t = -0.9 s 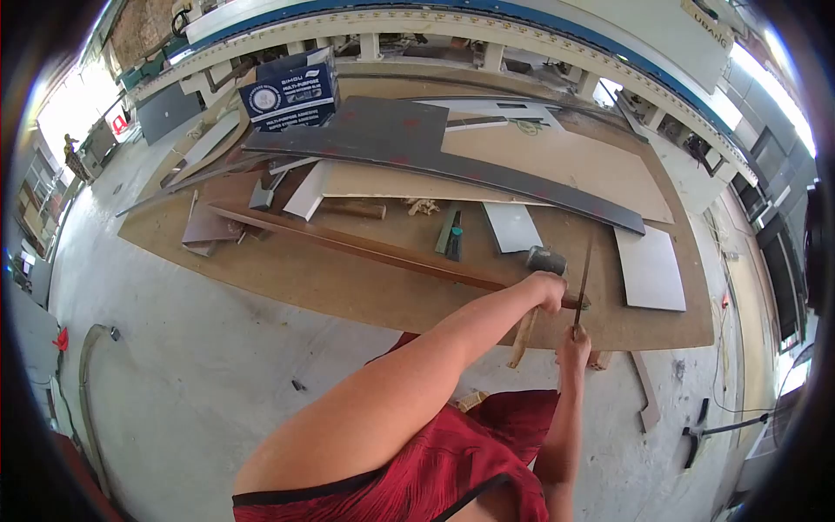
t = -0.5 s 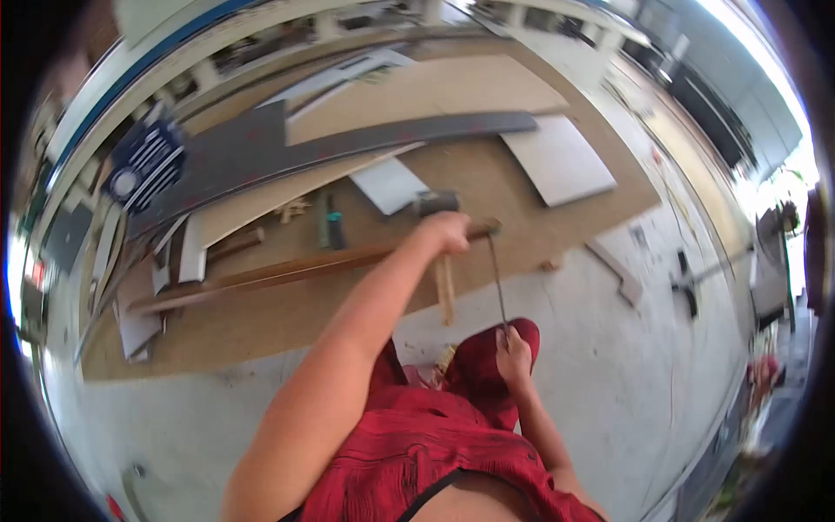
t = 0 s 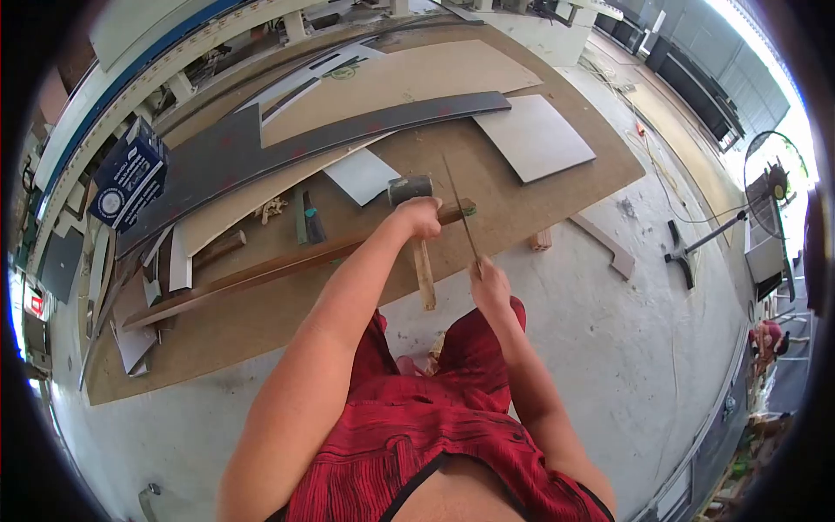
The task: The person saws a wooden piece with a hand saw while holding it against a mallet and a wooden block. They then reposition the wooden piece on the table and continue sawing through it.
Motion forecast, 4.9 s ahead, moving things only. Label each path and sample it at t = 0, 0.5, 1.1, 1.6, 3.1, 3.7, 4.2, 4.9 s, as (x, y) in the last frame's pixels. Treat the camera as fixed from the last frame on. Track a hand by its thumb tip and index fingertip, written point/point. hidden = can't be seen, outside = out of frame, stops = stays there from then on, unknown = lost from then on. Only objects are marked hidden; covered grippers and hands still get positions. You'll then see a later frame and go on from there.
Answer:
thin hand saw blade: (462, 214) (479, 261) (483, 258) (482, 257) (483, 259) (496, 259) (491, 311) (467, 223)
long brown wooden strip: (298, 262) (290, 265) (264, 271) (256, 275) (257, 273) (302, 257) (304, 257) (284, 266)
right hand: (473, 265)/(479, 271) (481, 310)/(487, 315) (485, 308)/(487, 313) (484, 307)/(485, 314) (486, 310)/(487, 315) (481, 274)/(484, 275) (488, 318)/(492, 321) (479, 279)/(484, 284)

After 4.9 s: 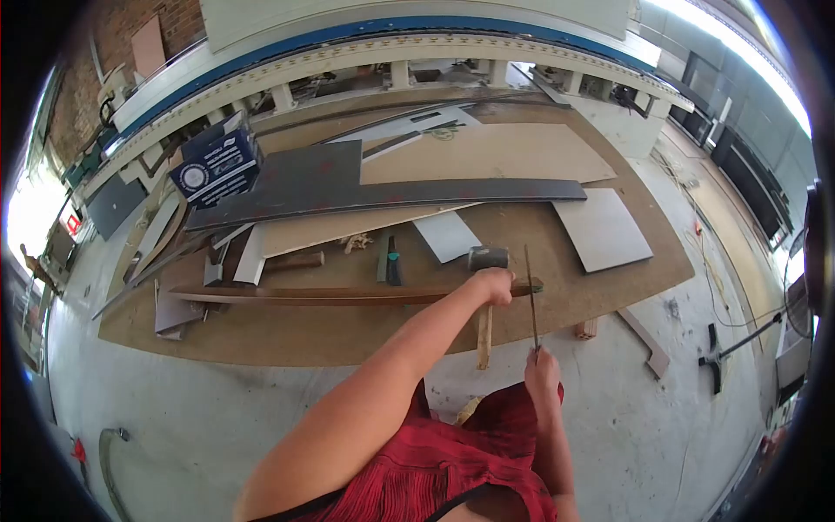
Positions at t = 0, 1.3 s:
thin hand saw blade: (532, 299) (533, 341)
right hand: (532, 350)/(534, 357) (529, 383)/(530, 389)

